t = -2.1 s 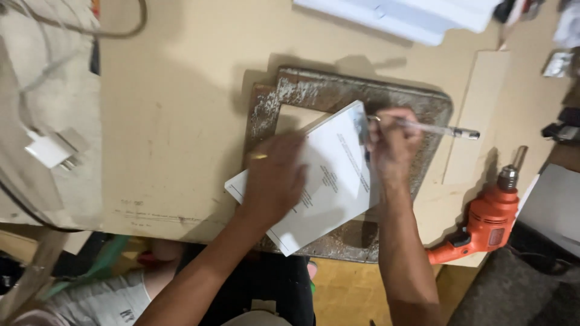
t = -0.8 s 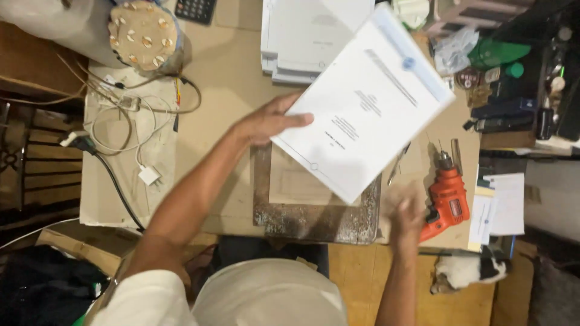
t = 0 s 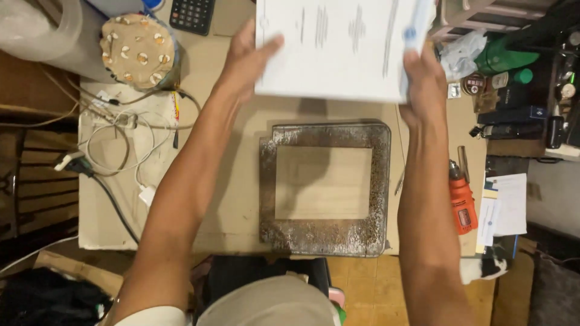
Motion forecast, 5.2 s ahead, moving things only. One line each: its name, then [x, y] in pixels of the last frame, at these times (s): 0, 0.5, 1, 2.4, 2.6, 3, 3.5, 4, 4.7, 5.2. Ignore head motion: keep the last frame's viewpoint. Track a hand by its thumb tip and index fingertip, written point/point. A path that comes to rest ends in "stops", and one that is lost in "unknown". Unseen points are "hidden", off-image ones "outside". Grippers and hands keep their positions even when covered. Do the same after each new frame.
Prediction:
white printed paper stack with blue header: [340, 41] [316, 30] hidden hidden hidden hidden [356, 94] stops
white printed paper stack with blue header: [488, 222] [488, 222] [488, 222] [516, 228] [565, 240] outside [372, 280] [369, 203] [353, 208] [350, 197]
left hand: [281, 40]/[249, 19] [266, 25]/[264, 17] [279, 85]/[279, 75] [404, 201]/[399, 182] [403, 200]/[397, 181] [385, 203]/[382, 180] [324, 224]/[317, 201] [328, 199]/[311, 168] [315, 192]/[304, 172] [313, 187]/[269, 152]
right hand: [405, 53]/[402, 33] [375, 201]/[361, 201] [363, 308]/[359, 311] [489, 233]/[492, 232] [515, 253]/[509, 264] outside [391, 265]/[386, 262] [396, 200]/[406, 177] [387, 209]/[398, 194] [384, 192]/[380, 190]

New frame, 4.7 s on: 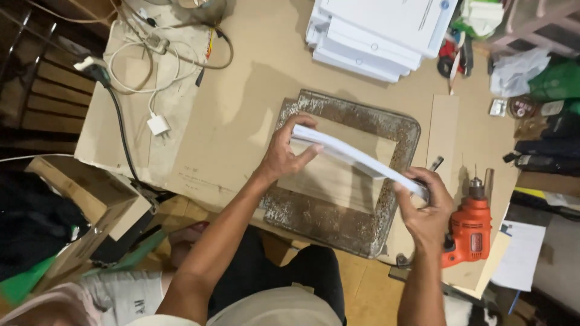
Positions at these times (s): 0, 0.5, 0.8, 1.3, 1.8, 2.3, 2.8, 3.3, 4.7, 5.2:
white printed paper stack with blue header: [358, 159] [355, 147] [412, 143] [381, 158] [377, 172] [384, 165] [375, 146] [370, 150] [380, 141] [372, 145]
left hand: [321, 146]/[315, 121] [320, 139]/[285, 90] [363, 140]/[363, 124] [350, 154]/[344, 137] [347, 166]/[344, 141] [316, 149]/[292, 95] [328, 139]/[322, 122] [324, 142]/[320, 129] [332, 139]/[336, 120] [337, 141]/[336, 125]
right hand: [392, 184]/[408, 170] [395, 159]/[392, 153] [437, 168]/[439, 164] [413, 181]/[418, 172] [395, 192]/[422, 174] [434, 197]/[441, 182] [408, 171]/[411, 169] [396, 173]/[397, 170] [391, 175]/[404, 161] [379, 172]/[393, 154]

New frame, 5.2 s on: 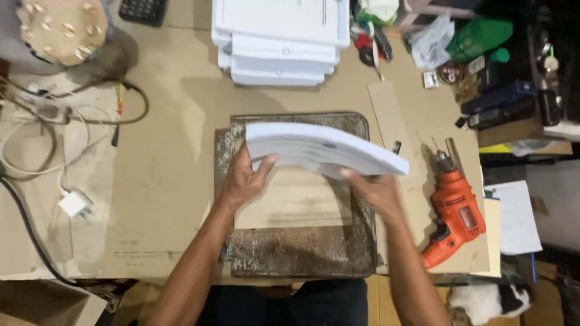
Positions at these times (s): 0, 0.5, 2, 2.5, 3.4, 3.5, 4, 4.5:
white printed paper stack with blue header: [322, 151] [314, 146] [309, 156] [336, 128] [340, 144] [338, 140] [279, 217] [302, 206]
left hand: [278, 157]/[273, 140] [263, 158]/[237, 126] [262, 164]/[244, 134] [268, 139]/[233, 100] [276, 156]/[267, 137] [280, 154]/[270, 134] [279, 190]/[275, 181] [308, 180]/[309, 173]
right hand: [335, 176]/[343, 152] [344, 153]/[341, 134] [341, 169]/[354, 133] [367, 148]/[376, 130] [349, 161]/[362, 138] [348, 158]/[368, 134] [284, 239]/[287, 243] [293, 258]/[292, 257]

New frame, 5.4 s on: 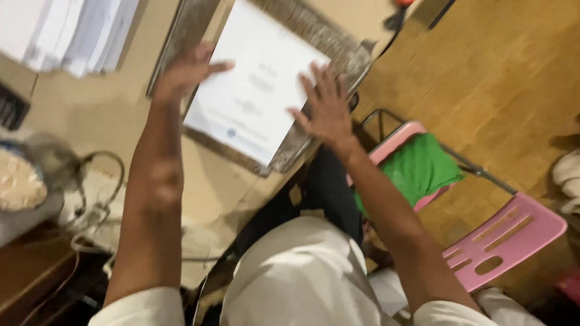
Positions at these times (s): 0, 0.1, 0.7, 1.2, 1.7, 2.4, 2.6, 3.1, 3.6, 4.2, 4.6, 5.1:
white printed paper stack with blue header: [256, 83] [255, 85] [256, 88] [255, 90] [251, 85] [250, 86] [253, 90] [240, 83] [233, 79] [230, 80] [241, 81] [242, 82]
left hand: [234, 66]/[223, 52] [235, 66]/[229, 59] [233, 66]/[231, 58] [232, 66]/[231, 59] [183, 47]/[189, 48] [201, 107]/[192, 101] [204, 114]/[194, 109] [191, 111]/[182, 107] [189, 111]/[179, 107] [192, 116]/[176, 111] [198, 124]/[192, 124] [200, 124]/[194, 119]
right hand: [289, 110]/[300, 73] [288, 109]/[301, 70] [287, 106]/[301, 72] [288, 108]/[302, 74] [288, 109]/[300, 71] [290, 100]/[297, 65] [309, 82]/[309, 66] outside outside [253, 6]/outside outside [265, 1]/outside

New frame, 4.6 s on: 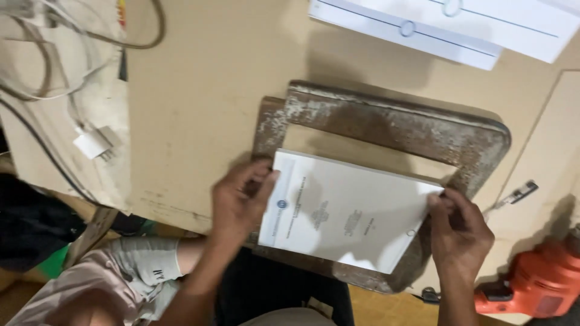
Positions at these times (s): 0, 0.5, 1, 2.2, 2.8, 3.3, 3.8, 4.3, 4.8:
beige cardboard strip: [544, 127] [544, 127] [544, 127] [423, 220] [423, 226] [424, 230] [426, 223] [423, 222] [432, 235]
left hand: [275, 177]/[271, 162] [277, 182]/[279, 167] [285, 185]/[274, 164] [288, 219]/[281, 197] [285, 212]/[279, 193] [285, 213]/[279, 194] [287, 214]/[279, 193] [290, 216]/[282, 195] [293, 225]/[268, 186]
right hand: [435, 198]/[445, 190] [433, 206]/[435, 200] [515, 166]/outside [433, 258]/[436, 235] [423, 247]/[422, 229] [427, 247]/[419, 235] [428, 240]/[426, 226] [422, 234]/[422, 222] [429, 243]/[426, 231]

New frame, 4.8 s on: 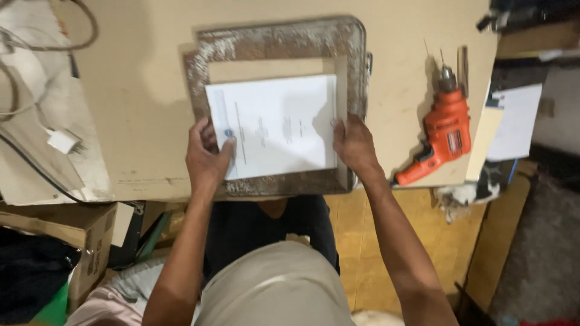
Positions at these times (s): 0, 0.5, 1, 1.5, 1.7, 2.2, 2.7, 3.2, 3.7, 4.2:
white printed paper stack with blue header: [275, 127] [275, 127] [275, 128] [267, 122] [263, 115] [272, 119] [271, 114] [272, 118] [270, 121] [265, 127]
beige cardboard strip: [343, 118] [342, 120] [342, 121] [372, 105] [396, 51] [387, 41] stops
left hand: [233, 140]/[205, 120] [232, 145]/[203, 128] [232, 147]/[200, 128] [207, 104]/[199, 88] [207, 96]/[204, 80] [211, 99]/[206, 79] [215, 98]/[213, 81] [207, 89]/[208, 81] [206, 90]/[211, 89] [190, 98]/[190, 86]
right hand: [339, 120]/[340, 119] [341, 121]/[342, 123] [338, 120]/[342, 125] [373, 119]/[385, 139] [403, 69]/[439, 42] [339, 102]/[344, 80] [328, 99]/[332, 73] [334, 89]/[333, 81] [332, 86]/[333, 81] [331, 81]/[333, 74]

